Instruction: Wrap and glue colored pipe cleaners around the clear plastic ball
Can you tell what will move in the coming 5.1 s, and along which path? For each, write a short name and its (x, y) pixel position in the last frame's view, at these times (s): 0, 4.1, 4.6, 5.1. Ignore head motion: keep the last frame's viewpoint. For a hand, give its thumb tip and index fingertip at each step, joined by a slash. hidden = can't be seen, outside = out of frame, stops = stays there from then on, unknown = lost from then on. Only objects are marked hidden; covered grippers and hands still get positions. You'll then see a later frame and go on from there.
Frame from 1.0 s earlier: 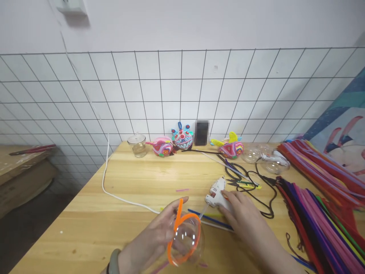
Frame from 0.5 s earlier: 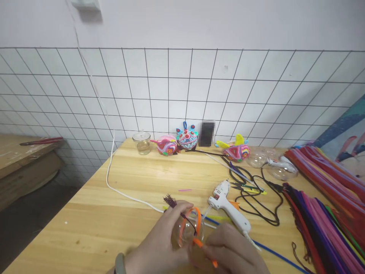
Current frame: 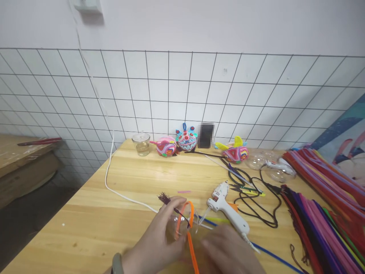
clear plastic ball with tassel: (184, 221) (169, 202) stops
orange pipe cleaner: (190, 225) (173, 207) stops
white hot glue gun: (226, 206) (221, 230) (227, 222) (232, 214)
left hand: (188, 235)/(187, 204) (173, 209)/(169, 186) (173, 209)/(170, 187) (170, 209)/(169, 185)

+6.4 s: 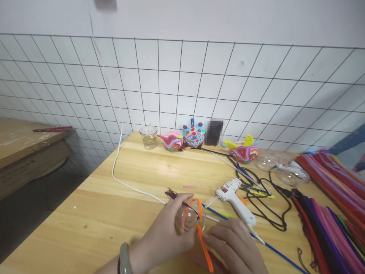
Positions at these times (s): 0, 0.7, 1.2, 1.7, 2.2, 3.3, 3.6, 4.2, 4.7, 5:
clear plastic ball with tassel: (190, 217) (191, 224) stops
orange pipe cleaner: (199, 221) (205, 226) stops
left hand: (193, 230)/(194, 197) (196, 237)/(201, 205) (203, 238)/(203, 207) (205, 239)/(202, 209) (205, 240)/(202, 210) (202, 242)/(202, 208) (202, 237)/(202, 209) (199, 237)/(200, 206) (202, 238)/(203, 209) (203, 237)/(203, 210)
right hand: (207, 251)/(204, 243) (212, 230)/(207, 233) (209, 228)/(204, 225) (209, 224)/(204, 228) (208, 226)/(203, 224) (209, 228)/(202, 228) (208, 228)/(202, 227) (207, 228)/(202, 229) (206, 231)/(200, 227) (207, 232)/(201, 232)

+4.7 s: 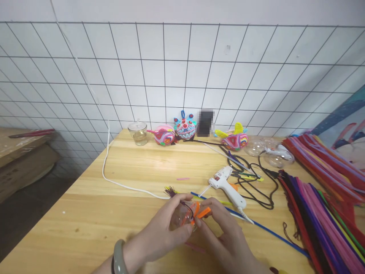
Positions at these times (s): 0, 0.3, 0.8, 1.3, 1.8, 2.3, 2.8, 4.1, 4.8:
clear plastic ball with tassel: (184, 217) (183, 217) (184, 217) (183, 217) (183, 216) (183, 216) (181, 208) (156, 179) (152, 179)
orange pipe cleaner: (197, 215) (196, 215) (196, 217) (196, 216) (196, 216) (194, 215) (192, 211) (148, 178) (145, 178)
left hand: (194, 226)/(195, 199) (195, 226)/(195, 200) (197, 227)/(196, 203) (196, 227)/(195, 203) (199, 227)/(196, 204) (193, 226)/(194, 201) (185, 222)/(188, 194) (150, 173)/(150, 168) (147, 172)/(149, 169)
right hand: (198, 219)/(192, 217) (199, 221)/(192, 221) (198, 221)/(191, 220) (198, 221)/(191, 220) (197, 221)/(190, 218) (199, 223)/(189, 218) (210, 201)/(208, 204) (253, 177)/(251, 175) (237, 157)/(237, 153)

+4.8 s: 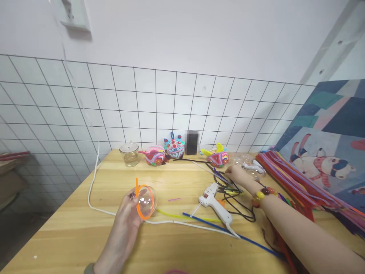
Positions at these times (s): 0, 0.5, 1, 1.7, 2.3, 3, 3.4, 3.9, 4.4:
clear plastic ball with tassel: (146, 202) (146, 202) (144, 203) (148, 207) (156, 215) (161, 227) (160, 230) (158, 221) (155, 216)
orange pipe cleaner: (139, 202) (139, 202) (138, 202) (143, 206) (161, 206) (161, 222) (162, 222) (160, 215) (160, 208)
black scissors: (220, 177) (220, 177) (217, 167) (213, 192) (181, 221) (179, 223) (182, 222) (182, 225) (173, 228)
left hand: (142, 195)/(142, 191) (140, 194)/(142, 191) (140, 195)/(142, 191) (146, 197)/(147, 194) (162, 214)/(159, 198) (166, 219)/(167, 207) (166, 217)/(167, 209) (165, 212)/(161, 201) (166, 212)/(158, 198)
right hand: (221, 173)/(221, 170) (217, 178)/(217, 175) (217, 170)/(217, 165) (208, 194)/(207, 187) (193, 231)/(196, 238) (195, 232)/(194, 225) (195, 230)/(194, 224) (196, 233)/(195, 239) (186, 235)/(185, 242)

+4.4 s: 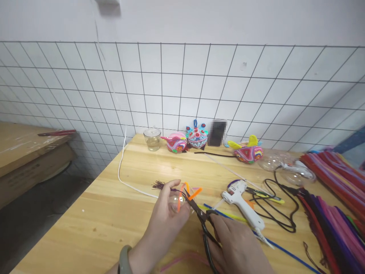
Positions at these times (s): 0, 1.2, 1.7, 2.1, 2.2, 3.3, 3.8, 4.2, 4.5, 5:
clear plastic ball with tassel: (179, 201) (177, 200) (178, 193) (183, 197) (191, 208) (202, 226) (198, 224) stops
orange pipe cleaner: (184, 194) (181, 188) (178, 192) (175, 194) (182, 204) (198, 219) stops
black scissors: (202, 218) (199, 225) (218, 230) (212, 250) (211, 256) stops
left hand: (191, 199)/(181, 184) (188, 199)/(177, 184) (179, 188)/(174, 177) (178, 190)/(179, 180) (189, 199)/(189, 189) (204, 217)/(201, 205) (205, 220)/(201, 205) stops
right hand: (211, 227)/(208, 232) (210, 235)/(200, 241) (220, 231)/(217, 242) unknown

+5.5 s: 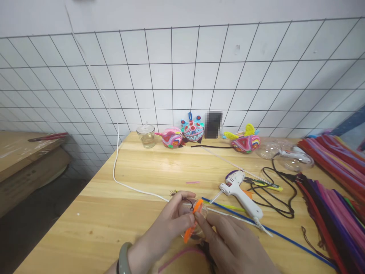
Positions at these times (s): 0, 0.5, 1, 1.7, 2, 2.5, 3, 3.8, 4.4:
clear plastic ball with tassel: (192, 220) (192, 220) (191, 220) (196, 224) (196, 224) (198, 224) (197, 223) (189, 207) (187, 207)
orange pipe cleaner: (193, 218) (194, 217) (194, 217) (204, 216) (204, 216) (205, 216) (205, 216) (176, 205) (174, 206)
left hand: (200, 216)/(198, 202) (201, 216)/(198, 202) (201, 216)/(197, 202) (206, 225)/(201, 202) (207, 227)/(203, 204) (209, 226)/(206, 209) (207, 224)/(203, 204) (183, 194)/(193, 193) (176, 187)/(190, 190)
right hand: (210, 236)/(194, 216) (212, 235)/(195, 216) (210, 238)/(195, 217) (203, 221)/(208, 231) (204, 220)/(210, 233) (203, 220)/(206, 229) (204, 221)/(209, 229) (210, 230)/(198, 221) (208, 232)/(195, 228)

